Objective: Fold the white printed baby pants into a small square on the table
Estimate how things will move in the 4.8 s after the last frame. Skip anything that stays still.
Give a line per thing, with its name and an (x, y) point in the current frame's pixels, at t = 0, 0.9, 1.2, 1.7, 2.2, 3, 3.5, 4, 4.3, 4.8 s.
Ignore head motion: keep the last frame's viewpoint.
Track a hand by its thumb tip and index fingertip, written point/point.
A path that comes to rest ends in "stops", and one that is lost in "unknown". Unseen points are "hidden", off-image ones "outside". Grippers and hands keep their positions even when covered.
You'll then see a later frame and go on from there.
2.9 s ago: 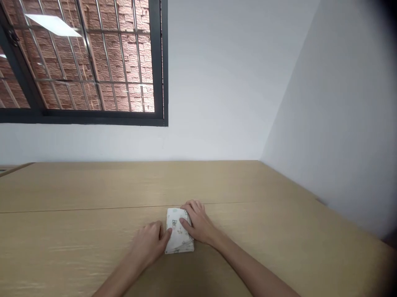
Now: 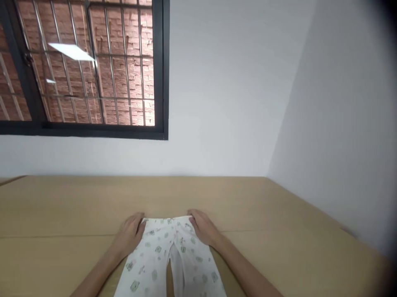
white printed baby pants: (171, 257) (169, 271) (169, 271) (173, 285) (169, 293) (169, 287) stops
left hand: (143, 220)/(146, 217) (144, 225)/(148, 221) (145, 225)/(148, 220) (152, 272)/(148, 283) outside outside outside outside stops

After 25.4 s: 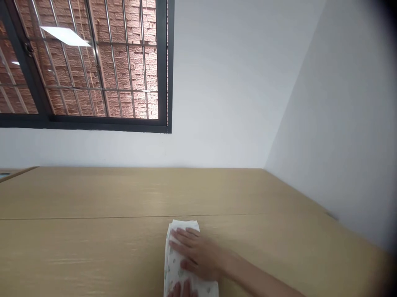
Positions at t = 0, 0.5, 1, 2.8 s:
white printed baby pants: (188, 262) (188, 264) (181, 272) (189, 249)
right hand: (182, 265)/(170, 244) (190, 251)/(179, 239) (209, 295)/(198, 284) (212, 265)/(197, 244)

